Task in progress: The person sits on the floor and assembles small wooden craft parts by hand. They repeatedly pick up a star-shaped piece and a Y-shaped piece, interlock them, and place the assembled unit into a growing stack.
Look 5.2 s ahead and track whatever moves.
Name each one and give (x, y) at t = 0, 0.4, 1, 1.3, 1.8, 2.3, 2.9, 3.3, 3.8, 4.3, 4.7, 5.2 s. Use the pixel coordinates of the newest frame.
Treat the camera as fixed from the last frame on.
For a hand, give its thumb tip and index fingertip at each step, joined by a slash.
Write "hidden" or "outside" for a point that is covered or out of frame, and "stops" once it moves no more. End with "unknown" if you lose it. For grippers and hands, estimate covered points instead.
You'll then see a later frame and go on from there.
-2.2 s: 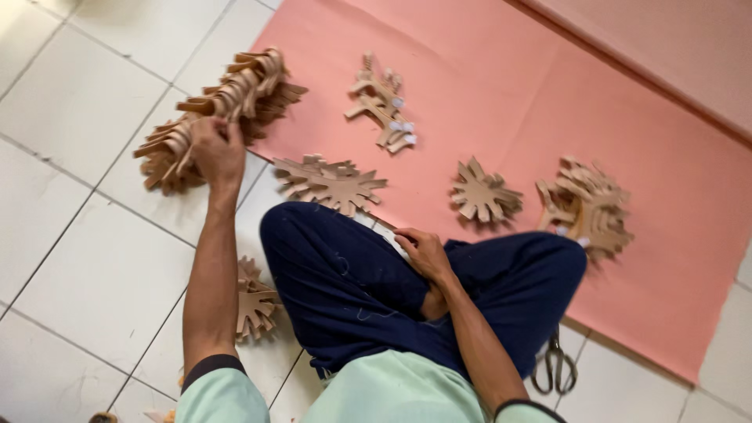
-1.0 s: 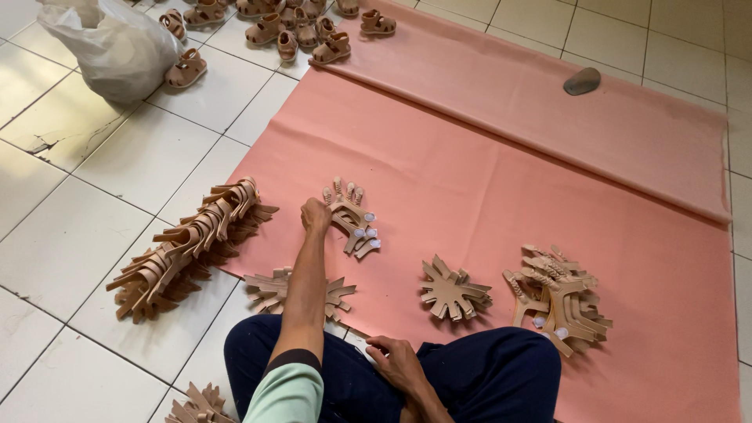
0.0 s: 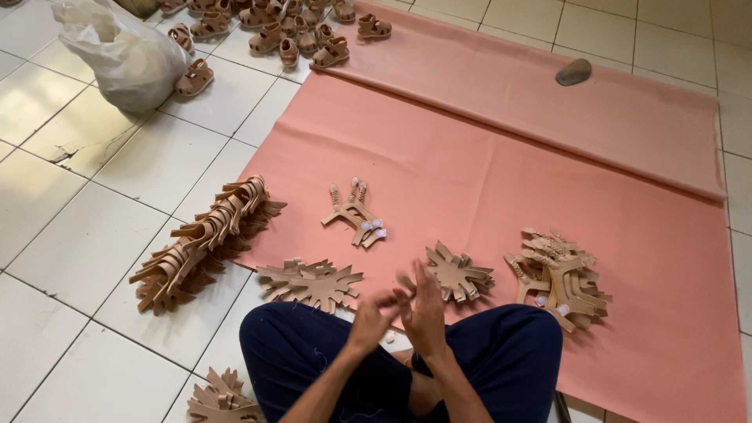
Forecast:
tan Y-shaped strap piece: (405, 289) (422, 288) (426, 288) (433, 290) (418, 294) (414, 321) (494, 370) (488, 371) (489, 359) (527, 378) (460, 344) (466, 380)
tan star-shaped piece: (456, 271) (456, 271) (456, 271) (456, 271) (456, 271) (456, 271) (456, 271) (456, 271) (456, 271) (475, 258) (442, 311) (447, 359)
left hand: (403, 304)/(404, 298) (408, 294)/(405, 287) (427, 289)/(419, 264) (415, 288)/(417, 277) (413, 291)/(414, 277) (411, 309)/(411, 305) (456, 252)/(453, 229) (447, 256)/(451, 239) (418, 255)/(412, 234) (457, 276)/(455, 269) (420, 298)/(420, 276) (426, 336)/(439, 327)
right hand: (397, 293)/(418, 263) (417, 298)/(422, 274) (428, 292)/(426, 278) (420, 298)/(425, 281) (415, 296)/(417, 284) (418, 319)/(421, 305) (527, 339)/(522, 325) (514, 329)/(505, 317) (517, 317)/(509, 307) (571, 334)/(559, 328) (457, 297)/(449, 294) (442, 332)/(431, 335)

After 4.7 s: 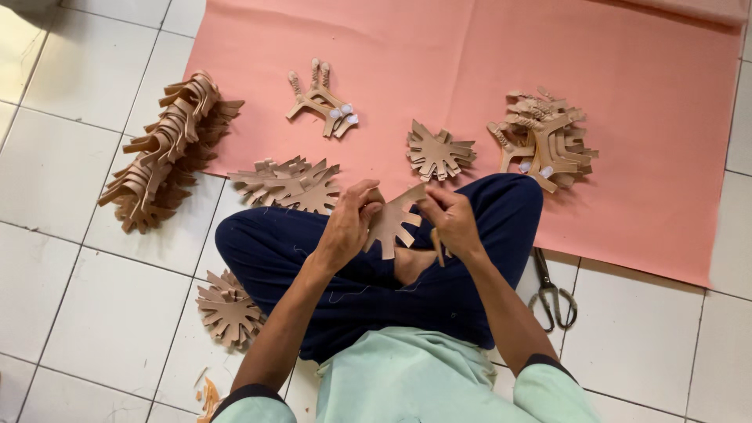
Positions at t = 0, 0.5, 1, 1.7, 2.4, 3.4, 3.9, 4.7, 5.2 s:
tan Y-shaped strap piece: (437, 239) (442, 270) (428, 253) (411, 228) (413, 238) (414, 250) (404, 202) (406, 229) (404, 200)
tan star-shaped piece: (392, 219) (399, 265) (399, 256) (390, 241) (384, 242) (388, 254) (369, 220) (389, 225) (393, 237)
left hand: (377, 205)/(373, 184) (386, 242)/(398, 232) (385, 238)/(378, 229) (391, 219)/(389, 216) (384, 215)/(384, 203) (372, 221)/(375, 219) (360, 192)/(362, 182) (400, 221)/(402, 207) (350, 181)/(372, 167)
right hand: (419, 198)/(412, 196) (403, 236)/(394, 240) (404, 238)/(399, 230) (403, 220)/(404, 215) (399, 218)/(399, 208) (391, 229)/(389, 221) (395, 202)/(395, 184) (415, 203)/(403, 204) (428, 189)/(417, 192)

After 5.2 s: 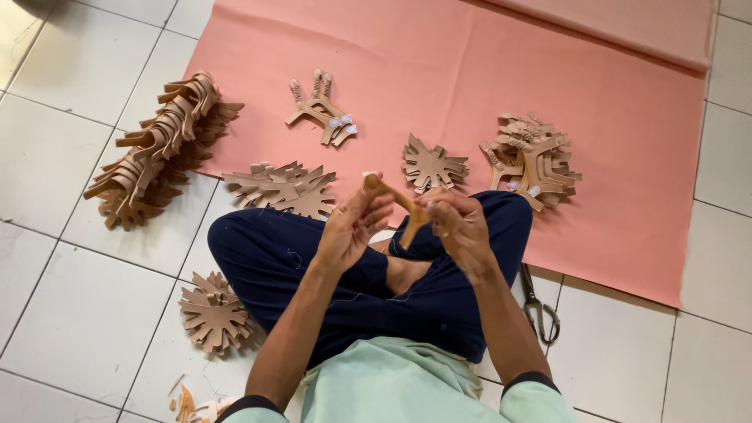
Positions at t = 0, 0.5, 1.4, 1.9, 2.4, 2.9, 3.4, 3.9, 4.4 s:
tan Y-shaped strap piece: (411, 214) (398, 219) (363, 203) (371, 195) (367, 198) (364, 200) (364, 205) (82, 201) (102, 191)
tan star-shaped piece: (400, 249) (405, 262) (383, 242) (381, 187) (392, 197) (360, 161) (368, 159) (49, 197) (94, 205)
left hand: (359, 192)/(380, 180) (389, 222)/(384, 190) (361, 213)/(363, 210) (380, 233)/(366, 210) (364, 218)/(349, 213) (361, 219)/(346, 225) (354, 216)/(373, 209) (111, 201)/(112, 196) (120, 178)/(110, 177)
right hand: (436, 204)/(424, 206) (400, 218)/(408, 214) (382, 217)/(385, 200) (393, 199)/(387, 191) (382, 217)/(395, 202) (379, 221)/(385, 198) (373, 202)/(376, 177) (355, 229)/(353, 216) (360, 231)/(358, 224)

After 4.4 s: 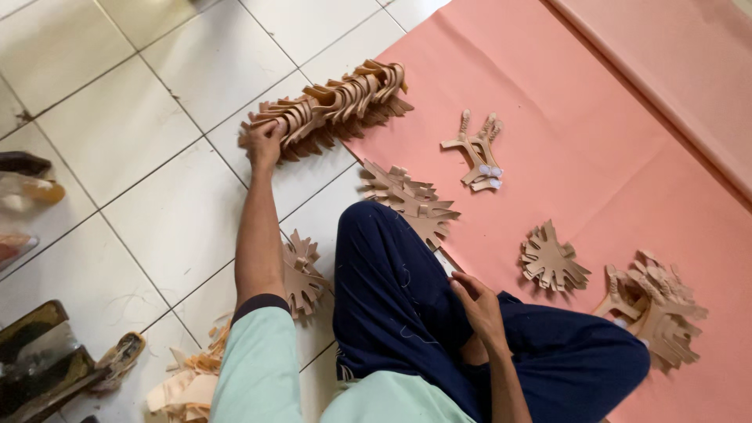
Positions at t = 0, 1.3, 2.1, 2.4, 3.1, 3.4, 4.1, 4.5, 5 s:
tan Y-shaped strap piece: (268, 125) (284, 125) (284, 125) (284, 125) (284, 125) (284, 125) hidden hidden hidden
tan star-shaped piece: (254, 132) (263, 148) (263, 148) (263, 148) (263, 148) (263, 148) hidden hidden hidden
tan Y-shaped strap piece: (470, 150) (498, 217) (489, 272) (476, 292) (497, 365) (500, 359) (504, 330) (510, 316) (506, 315)
tan star-shaped piece: (551, 258) (551, 258) (551, 258) (551, 258) (551, 258) (558, 266) (516, 326) (513, 321) (499, 331)
left hand: (281, 118)/(274, 113) (488, 251)/(490, 245) (523, 291)/(518, 269) (506, 306)/(514, 292) (559, 256)/(564, 241) (544, 254)/(553, 246) (522, 304)/(560, 302) (519, 302)/(531, 291) (513, 309)/(512, 304)
right hand: (454, 284)/(452, 274) (510, 238)/(536, 224) (523, 298)/(538, 286) (510, 313)/(516, 300) (565, 363)/(557, 353) (569, 355)/(560, 345) (539, 315)/(528, 303) (537, 322)/(537, 309) (523, 311)/(518, 308)

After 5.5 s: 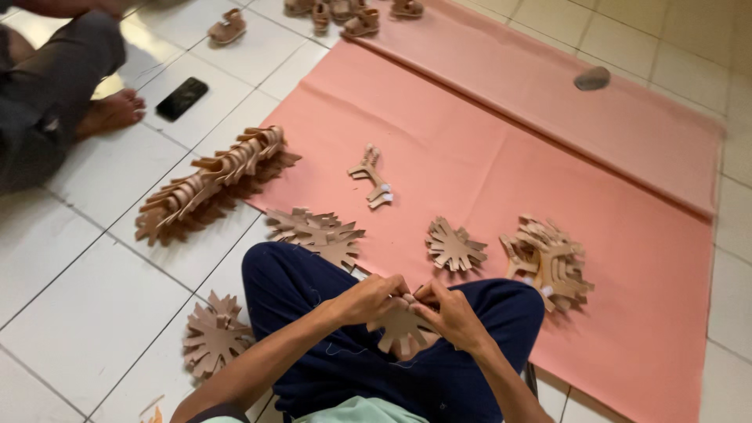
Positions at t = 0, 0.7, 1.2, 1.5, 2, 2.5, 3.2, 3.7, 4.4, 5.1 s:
tan Y-shaped strap piece: (423, 305) (423, 302) (427, 297) (421, 298) (428, 291) (422, 294) (411, 296) (433, 306) (441, 273) (435, 272)
tan star-shaped piece: (401, 325) (403, 316) (406, 310) (399, 314) (401, 302) (396, 313) (396, 320) (407, 329) (420, 263) (413, 285)
left hand: (404, 303)/(405, 293) (405, 298)/(407, 288) (407, 293)/(408, 282) (407, 300)/(411, 287) (408, 286)/(406, 280) (405, 294)/(403, 286) (398, 294)/(397, 290) (408, 298)/(398, 295) (418, 251)/(419, 233) (413, 258)/(419, 247)
right hand: (413, 307)/(419, 298) (415, 301)/(416, 293) (417, 296)/(419, 287) (416, 300)/(417, 291) (421, 289)/(424, 279) (414, 294)/(415, 286) (402, 305)/(404, 282) (415, 304)/(415, 290) (438, 256)/(441, 242) (430, 267)/(433, 256)

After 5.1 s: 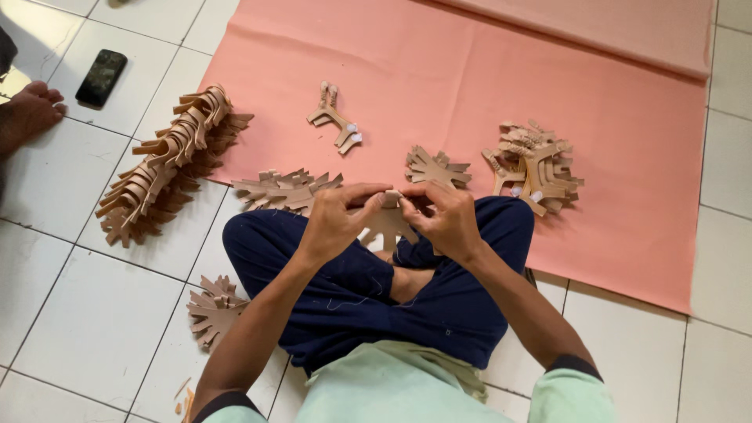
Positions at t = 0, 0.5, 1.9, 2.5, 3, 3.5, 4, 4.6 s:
tan Y-shaped strap piece: (409, 204) (410, 216) (408, 230) (429, 275) (428, 260) (403, 241) (423, 200) (440, 185)
tan star-shaped piece: (389, 223) (392, 241) (398, 258) (398, 271) (397, 265) (397, 267) (393, 214) (401, 226)
left hand: (383, 195)/(387, 182) (383, 210)/(381, 207) (385, 223)/(383, 219) (395, 240)/(389, 237) (385, 236)/(385, 227) (386, 239)/(385, 228) (380, 211)/(380, 195) (399, 222)/(398, 205)
right hand: (403, 200)/(404, 188) (393, 216)/(391, 201) (396, 232)/(395, 213) (395, 248)/(402, 238) (395, 234)/(390, 223) (394, 243)/(399, 223) (405, 210)/(405, 194) (410, 221)/(410, 201)

